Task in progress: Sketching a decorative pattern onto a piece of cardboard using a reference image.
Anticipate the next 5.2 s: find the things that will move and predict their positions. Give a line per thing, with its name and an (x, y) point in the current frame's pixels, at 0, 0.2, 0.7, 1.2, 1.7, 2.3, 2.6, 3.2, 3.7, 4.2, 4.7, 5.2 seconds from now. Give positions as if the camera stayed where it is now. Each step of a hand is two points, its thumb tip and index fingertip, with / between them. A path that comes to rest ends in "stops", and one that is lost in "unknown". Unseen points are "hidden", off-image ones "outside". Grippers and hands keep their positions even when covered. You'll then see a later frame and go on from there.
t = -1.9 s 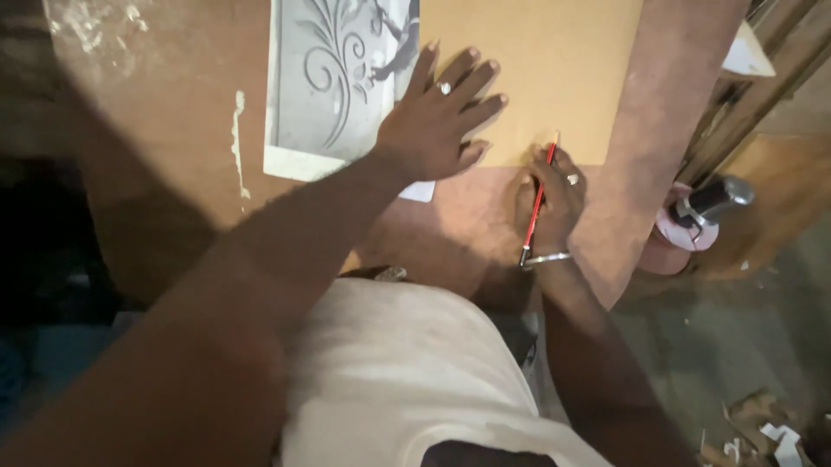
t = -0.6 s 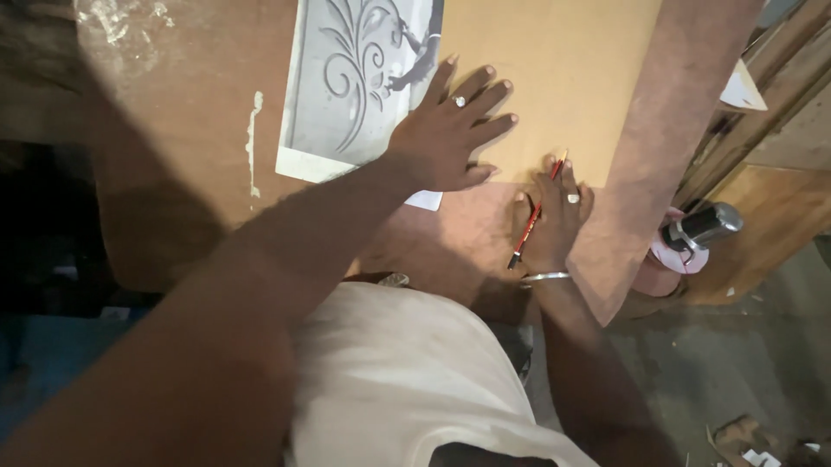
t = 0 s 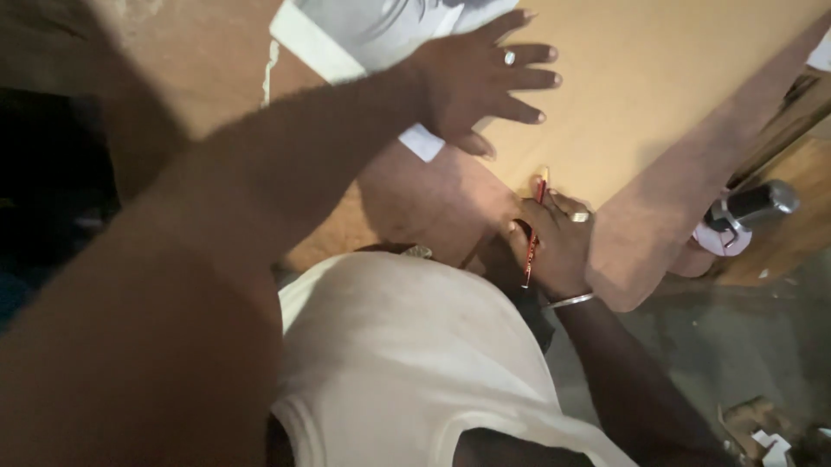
tan cardboard sheet: (630, 78) (619, 85) (609, 89) (593, 69) (541, 43) (530, 40) (533, 41) (431, 31) (344, 34) (342, 23) (338, 6) outside
printed floral reference sheet: (396, 26) (385, 41) (383, 49) (377, 78) (353, 85) (350, 105) (406, 154) (440, 158) (500, 150) (520, 130) (539, 105) (548, 77)
red and black pencil: (535, 231) (544, 222) (618, 213) (663, 205) (648, 149) (504, 194) (558, 169) (525, 172) (580, 141) (607, 101) (572, 112) (594, 36)
left hand: (481, 156)/(539, 122) (479, 155)/(531, 120) (494, 142)/(533, 94) (517, 136)/(526, 83) (507, 167)/(530, 119) (501, 133)/(525, 81) (491, 116)/(516, 63) (483, 95)/(497, 30) (484, 107)/(491, 22) (475, 145)/(494, 40) (477, 137)/(504, 24) (478, 134)/(500, 22)
right hand: (512, 226)/(522, 202) (519, 221)/(527, 197) (595, 191)/(627, 174) (629, 167)/(652, 156) (628, 116)/(655, 105) (459, 200)/(511, 158) (516, 171)/(566, 134) (489, 180)/(525, 137) (541, 175)/(574, 112) (568, 142)/(598, 67) (543, 131)/(562, 70) (570, 23)/(558, 21)

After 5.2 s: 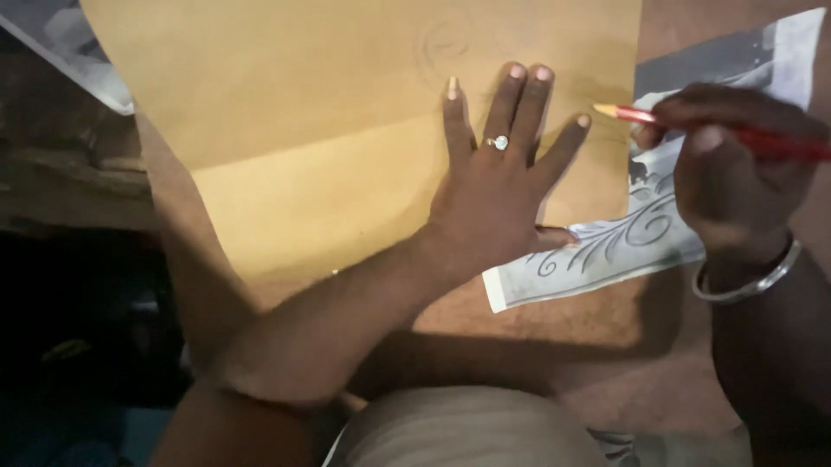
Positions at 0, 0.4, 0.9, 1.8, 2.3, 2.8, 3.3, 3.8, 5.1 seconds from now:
tan cardboard sheet: (377, 117) (380, 102) (399, 121) (408, 111) (438, 127) (447, 117) (421, 121) (417, 123) (422, 118)
red and black pencil: (734, 134) (679, 105) (677, 120) (674, 146) (695, 133) (718, 120) (704, 109) (700, 114) (708, 114)
left hand: (568, 248)/(582, 117) (566, 242)/(575, 123) (565, 253)/(571, 136) (570, 222)/(579, 138) (570, 200)/(539, 143) (568, 211)/(571, 129) (559, 221)/(579, 132) stops
right hand: (694, 122)/(669, 110) (622, 101)/(634, 83) (675, 113)/(663, 89) (627, 142)/(618, 125) (712, 143)/(697, 121) (658, 130)/(665, 112) (666, 118)/(662, 107) (667, 118)/(669, 105) (673, 117)/(676, 103)

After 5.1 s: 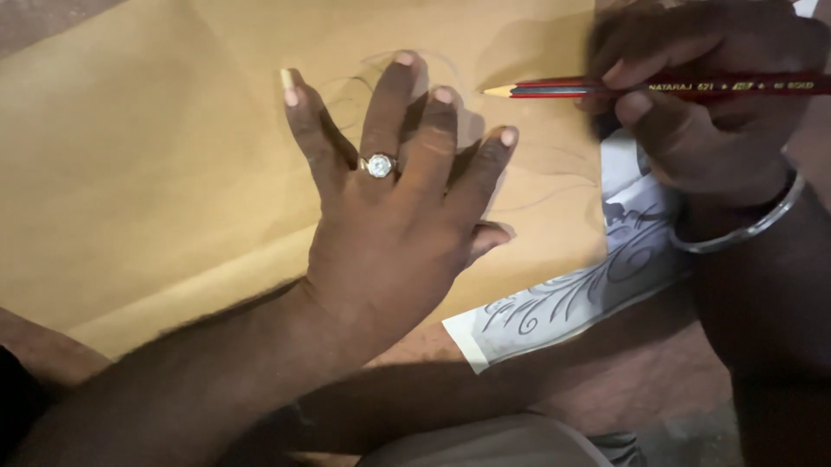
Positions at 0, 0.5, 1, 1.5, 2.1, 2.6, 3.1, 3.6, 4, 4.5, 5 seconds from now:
tan cardboard sheet: (292, 156) (283, 161) (280, 164) (280, 161) (267, 170) (255, 178) (257, 172) (260, 161) (259, 161) (271, 159) (278, 164)
red and black pencil: (669, 88) (673, 89) (676, 90) (675, 84) (708, 100) (727, 104) (710, 98) (675, 96) (665, 99) (659, 94) (658, 100)
right hand: (622, 98)/(624, 78) (619, 93)/(624, 87) (629, 96)/(624, 82) (624, 87)/(626, 77) (627, 107)/(628, 100) (643, 111)/(641, 89) (641, 98)/(642, 83) (621, 102)/(626, 85) (608, 116)/(614, 88) (620, 97)/(624, 81) (620, 112)/(625, 88)

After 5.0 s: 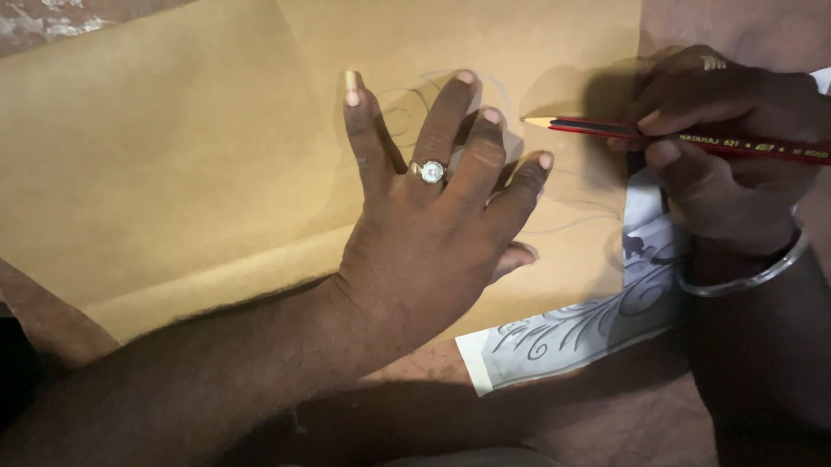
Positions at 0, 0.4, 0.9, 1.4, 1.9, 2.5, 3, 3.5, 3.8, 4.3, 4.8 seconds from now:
tan cardboard sheet: (318, 162) (352, 171) (380, 165) (318, 167) (306, 162) (306, 162) (308, 161) stops
red and black pencil: (688, 139) (711, 102) (707, 116) (704, 131) (711, 143) (716, 144) (716, 144) (729, 134) (739, 136) (753, 125) (740, 133)
left hand: (530, 270)/(535, 162) (520, 266)/(521, 156) (512, 261)/(514, 162) (523, 264)/(536, 157) (523, 265)/(533, 163) (522, 267)/(532, 166) (523, 271)/(531, 169) stops
right hand: (652, 146)/(657, 125) (701, 114)/(680, 95) unknown

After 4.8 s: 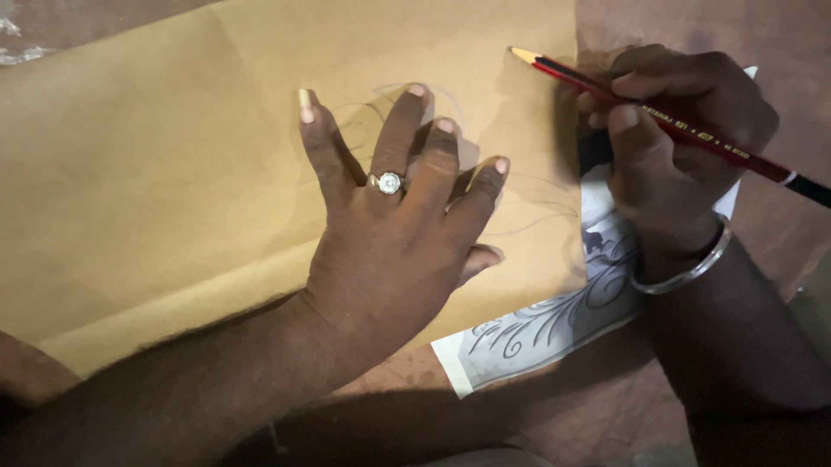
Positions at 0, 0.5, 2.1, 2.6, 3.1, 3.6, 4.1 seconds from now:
tan cardboard sheet: (279, 171) (275, 174) (328, 174) (276, 176) stops
red and black pencil: (675, 125) (662, 128) hidden (681, 109) (687, 109) stops
left hand: (494, 270)/(492, 167) (495, 268)/(493, 167) (481, 257)/(478, 170) (486, 264)/(489, 170) (488, 272)/(486, 173) stops
right hand: (623, 110)/(630, 94) (606, 114)/(611, 102) unknown

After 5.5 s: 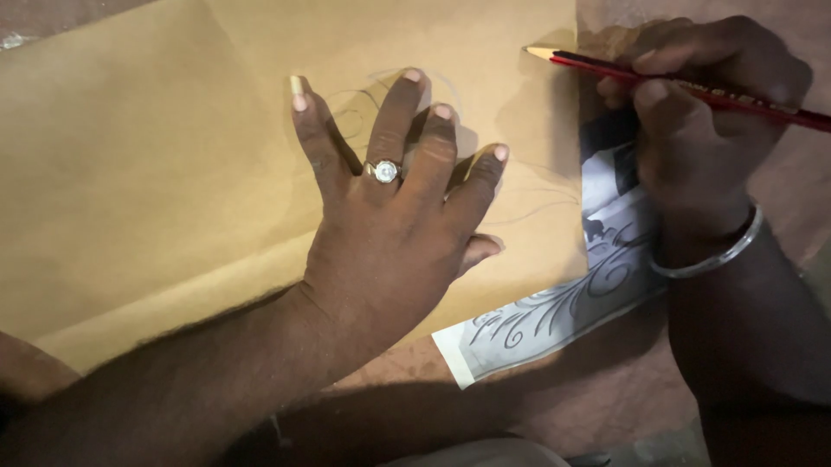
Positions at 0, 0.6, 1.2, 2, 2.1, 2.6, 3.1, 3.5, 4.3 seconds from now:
tan cardboard sheet: (275, 166) (276, 167) (279, 166) (307, 183) (293, 188) (260, 180) (262, 184) (268, 182) (271, 186)
red and black pencil: (688, 88) (683, 106) (671, 115) (684, 78) (686, 74) (691, 82) (690, 84) (689, 86) (704, 101)
right hand: (650, 90)/(651, 81) (662, 114)/(646, 90) (647, 123)/(625, 111) unknown

